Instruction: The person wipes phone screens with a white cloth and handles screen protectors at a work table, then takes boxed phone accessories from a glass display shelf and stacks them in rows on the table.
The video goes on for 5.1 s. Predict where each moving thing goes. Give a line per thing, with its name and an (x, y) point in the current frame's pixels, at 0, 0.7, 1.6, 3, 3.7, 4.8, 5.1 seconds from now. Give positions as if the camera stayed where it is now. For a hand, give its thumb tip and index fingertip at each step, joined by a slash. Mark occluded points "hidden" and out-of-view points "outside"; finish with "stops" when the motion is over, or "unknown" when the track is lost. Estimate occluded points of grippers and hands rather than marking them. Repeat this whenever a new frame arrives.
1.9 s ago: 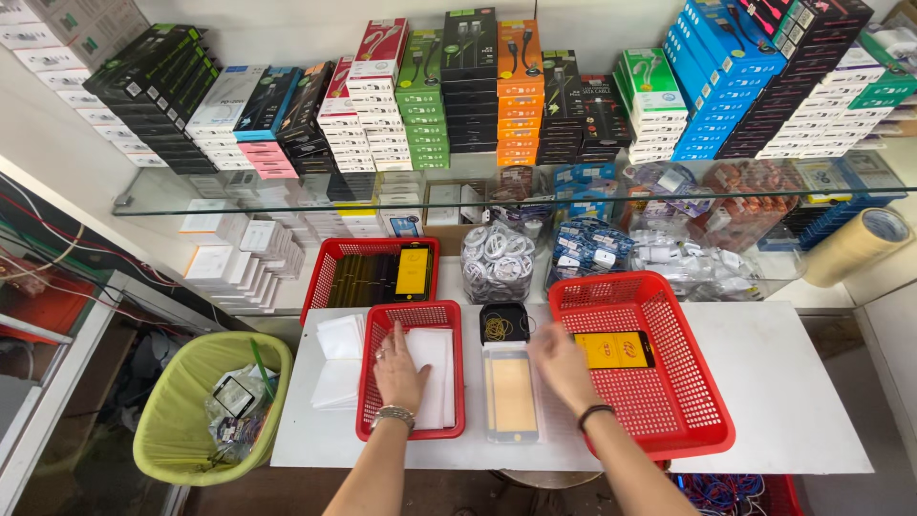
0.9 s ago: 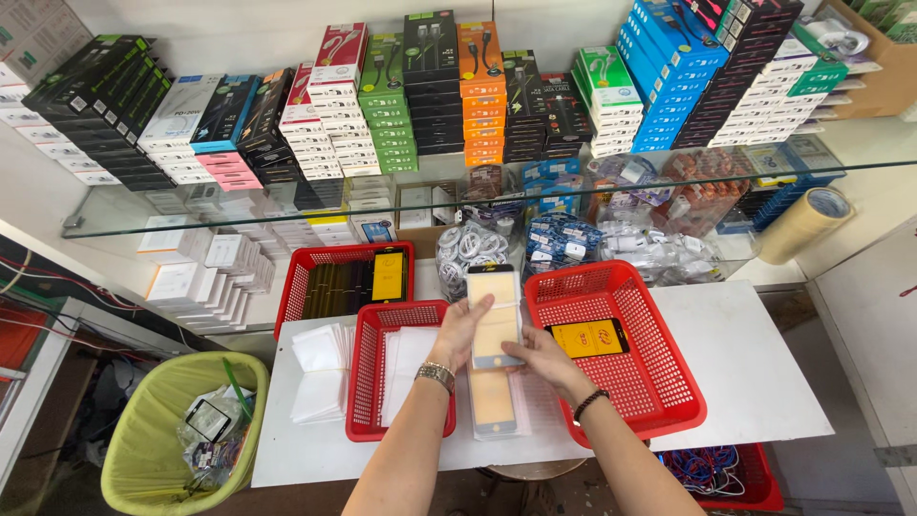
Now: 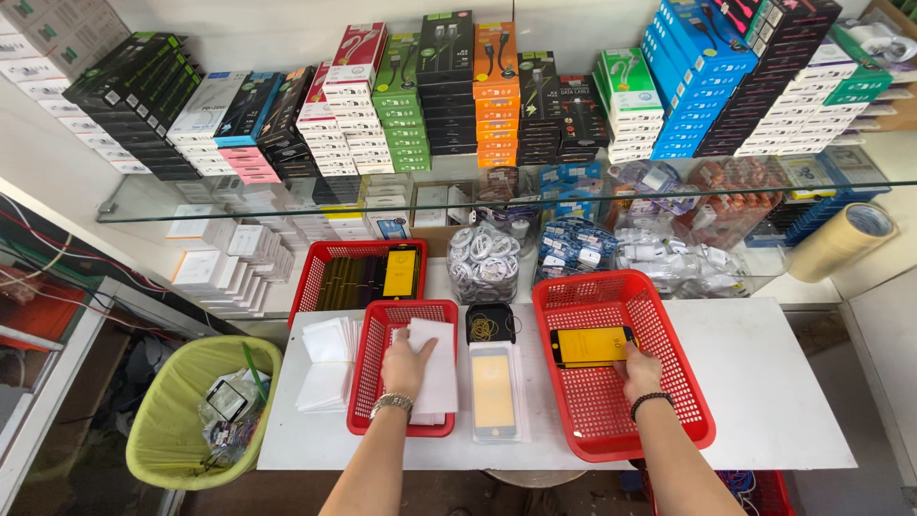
white protective sleeve: (433, 365) (392, 373) (392, 373) hidden hidden hidden hidden
yellow screen protector: (493, 393) (493, 393) (504, 343) (581, 335) (576, 334) (576, 334) hidden
white protective sleeve: (493, 388) (493, 388) (501, 339) (412, 365) (396, 373) (396, 373) hidden
yellow screen protector: hidden hidden (480, 384) (494, 378) (481, 375) (591, 284) (582, 329)
white protective sleeve: hidden hidden (479, 380) (493, 374) (480, 371) (499, 351) (441, 339)
left hand: (434, 344)/(406, 334) (437, 350)/(406, 317) (465, 343)/(453, 331) (408, 347)/(390, 324) (409, 341)/(370, 306) (514, 343)/(513, 343) (445, 318)/(428, 316)
right hand: (628, 336)/(629, 339) (483, 385)/(516, 359) (521, 332)/(525, 328) (617, 324)/(614, 323) (480, 373)/(500, 358) (639, 282)/(636, 281) (621, 323)/(617, 323)

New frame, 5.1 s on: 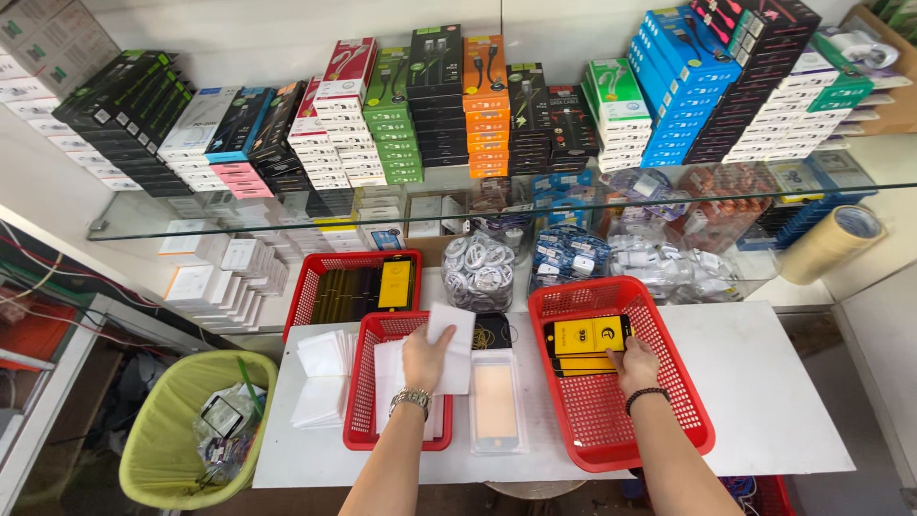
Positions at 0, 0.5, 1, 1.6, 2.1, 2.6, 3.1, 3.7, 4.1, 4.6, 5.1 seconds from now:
white protective sleeve: (449, 348) (402, 385) (402, 385) (402, 385) (402, 385) (402, 385) hidden hidden hidden hidden hidden
yellow screen protector: (494, 403) (494, 403) (476, 380) (481, 347) (503, 353) (549, 312) (587, 327) (563, 338) stops
white protective sleeve: (494, 398) (494, 398) (474, 377) (479, 343) (503, 352) (511, 360) (431, 366) (391, 388) stops
yellow screen protector: hidden hidden (485, 413) (485, 413) (485, 413) (485, 413) (485, 413) (485, 413) (478, 373) (469, 323) (495, 353)
white protective sleeve: hidden hidden (485, 410) (485, 410) (485, 410) (485, 410) (485, 410) (485, 410) (478, 373) (469, 319) (498, 349)
left hand: (454, 328)/(436, 326) (415, 385)/(377, 346) (420, 356)/(388, 330) (484, 313)/(491, 314) (527, 337)/(519, 338) (534, 340)/(530, 344) (433, 334)/(410, 340) (415, 365)/(382, 334) (438, 356)/(395, 329) (456, 302)/(467, 300) (505, 332)/(511, 335)
right hand: (629, 329)/(625, 329) (478, 384)/(506, 356) (483, 378)/(494, 365) (488, 369)/(486, 366) (529, 320)/(528, 315) (577, 297)/(573, 291) (611, 323)/(616, 325) (467, 405)/(507, 363) (478, 365)/(487, 354) (481, 349)/(478, 336) (519, 297)/(515, 300)

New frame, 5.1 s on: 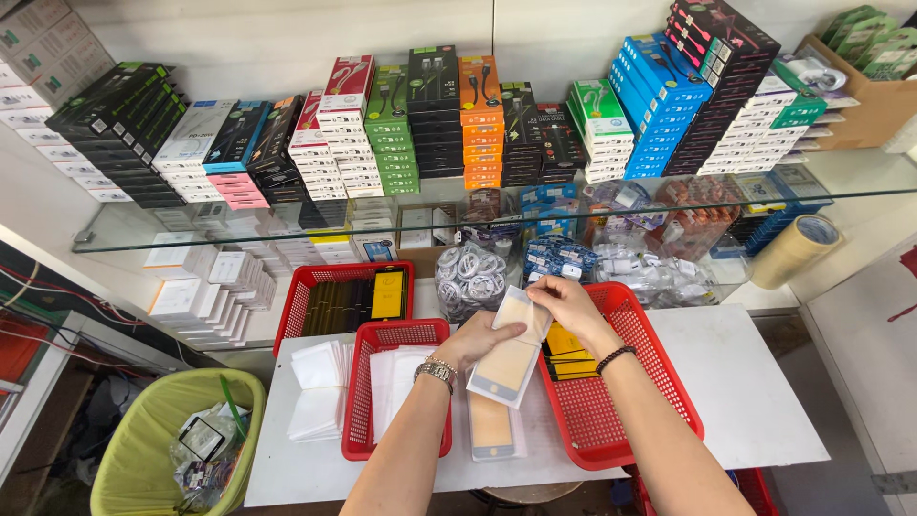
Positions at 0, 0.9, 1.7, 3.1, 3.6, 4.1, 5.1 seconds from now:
yellow screen protector: (510, 348) (617, 320) (566, 338) (566, 338) (566, 338) hidden hidden
white protective sleeve: (510, 345) (487, 356) (402, 393) (402, 393) (402, 393) hidden hidden
yellow screen protector: (490, 421) (490, 421) (490, 421) (488, 364) (524, 354) (577, 335) (565, 336)
white protective sleeve: (491, 419) (491, 419) (491, 419) (484, 357) (518, 381) (432, 392) (395, 395)
yellow screen protector: hidden hidden hidden (488, 429) (488, 429) (488, 429) (462, 351)
white protective sleeve: hidden hidden hidden (489, 429) (489, 429) (489, 429) (461, 346)
left hand: (521, 327)/(525, 331) (496, 333)/(495, 339) (409, 387)/(375, 352) (475, 327)/(477, 322) (532, 356)/(530, 352) (428, 364)/(404, 341) (454, 312)/(462, 311)
right hand: (532, 293)/(528, 297) (631, 324)/(629, 316) (483, 380)/(496, 360) (503, 371)/(502, 370) (541, 319)/(538, 315) (612, 328)/(611, 329) (475, 364)/(474, 354)

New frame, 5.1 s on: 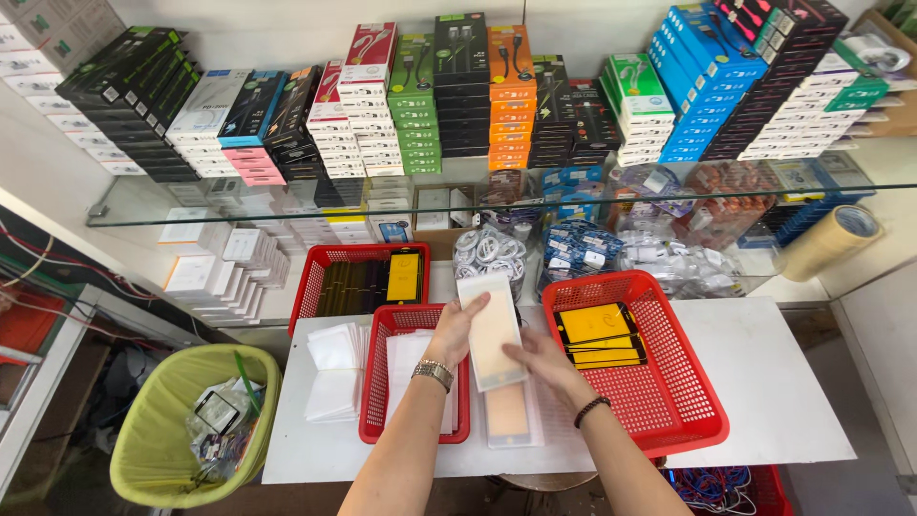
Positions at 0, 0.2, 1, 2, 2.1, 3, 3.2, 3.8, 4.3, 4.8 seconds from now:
yellow screen protector: (493, 335) (504, 327) (556, 295) (600, 322) (592, 325) (592, 325) (592, 325) (592, 325) (592, 325) hidden
white protective sleeve: (493, 331) (504, 330) (526, 342) (446, 363) (437, 376) (418, 379) (418, 379) (418, 379) (418, 379) hidden
yellow screen protector: (506, 409) (506, 409) (506, 409) (506, 409) (506, 409) (504, 398) (491, 368) (521, 320) (605, 288) (596, 325)
white protective sleeve: (506, 407) (506, 407) (506, 407) (506, 407) (506, 407) (503, 393) (490, 366) (524, 334) (535, 356) (446, 361)
left hand: (486, 296)/(493, 294) (503, 299)/(508, 297) (548, 317)/(551, 322) (441, 330)/(421, 323) (429, 342)/(408, 333) (439, 360)/(414, 327) (463, 332)/(438, 315) (520, 309)/(527, 310) (548, 333)/(538, 339) (440, 330)/(414, 333)
right hand: (507, 350)/(505, 339) (512, 352)/(504, 345) (588, 258)/(580, 259) (630, 318)/(631, 320) (613, 308)/(626, 298) (512, 380)/(526, 368) (498, 352)/(505, 351) (536, 335)/(529, 329) (650, 284)/(649, 282) (627, 301)/(637, 302)

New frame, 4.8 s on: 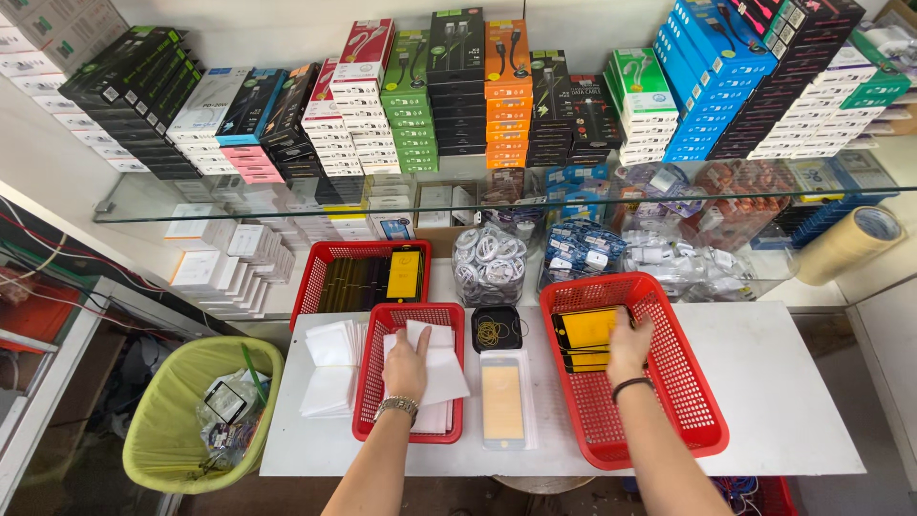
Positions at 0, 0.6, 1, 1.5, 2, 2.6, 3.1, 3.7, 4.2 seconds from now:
white protective sleeve: (436, 363) (413, 385) (413, 385) (413, 385) (413, 385) (413, 385) hidden hidden hidden
yellow screen protector: (502, 403) (502, 403) (502, 403) (498, 402) (488, 344) (609, 294) (593, 327) stops
white protective sleeve: (502, 398) (502, 398) (502, 398) (495, 400) (485, 341) (493, 380) (426, 383) (410, 380) (410, 380)
yellow screen protector: hidden hidden hidden hidden (507, 415) (507, 415) (507, 415) (502, 399) (480, 349)
white protective sleeve: hidden hidden hidden hidden (507, 413) (507, 413) (507, 413) (501, 395) (478, 345)
left hand: (429, 331)/(405, 333) (425, 379)/(388, 335) (410, 367)/(374, 351) (434, 363)/(409, 334) (477, 308)/(486, 308) (506, 348)/(504, 350) (414, 367)/(390, 333) (433, 369)/(407, 330) (470, 313)/(481, 312)
right hand: (622, 306)/(632, 306) (488, 412)/(529, 363) (496, 407)/(525, 396) (519, 385)/(524, 384) (500, 369)/(497, 361) (651, 289)/(653, 285) (589, 317)/(604, 306) (499, 409)/(530, 360) (492, 380)/(488, 372)

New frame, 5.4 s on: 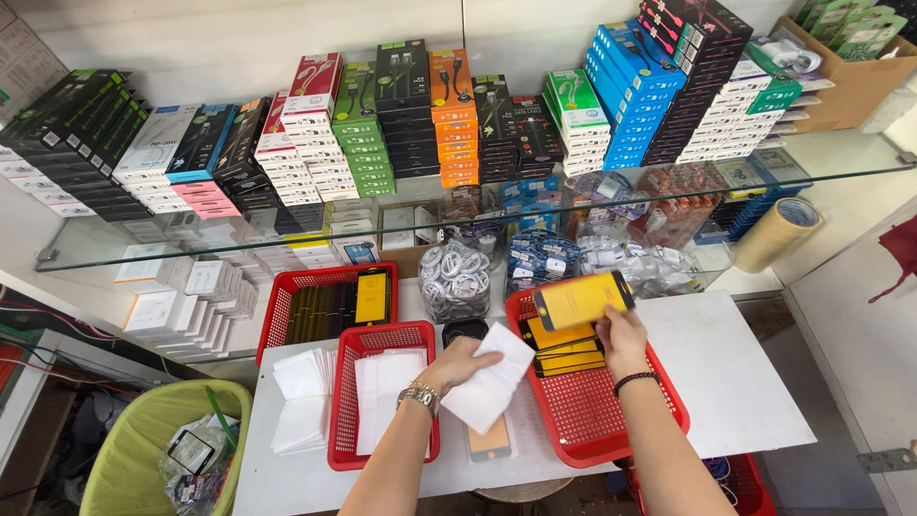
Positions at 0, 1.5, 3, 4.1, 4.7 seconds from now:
yellow screen protector: (583, 300) (544, 338) hidden hidden hidden
white protective sleeve: (487, 377) (373, 404) hidden hidden hidden
yellow screen protector: (489, 431) (458, 369) (552, 328) stops
white protective sleeve: (489, 430) (454, 366) (397, 397) (387, 399) (387, 399)
screen protector in white sleeve: hidden (479, 421) (479, 421) (480, 409) (453, 366)
left hand: (501, 356)/(498, 359) (434, 340)/(441, 331) (386, 387)/(361, 357) (393, 387)/(366, 355) (441, 337)/(446, 333)
right hand: (600, 304)/(600, 304) (470, 352)/(476, 350) (555, 317)/(558, 308) (482, 402)/(501, 390) (469, 352)/(472, 349)

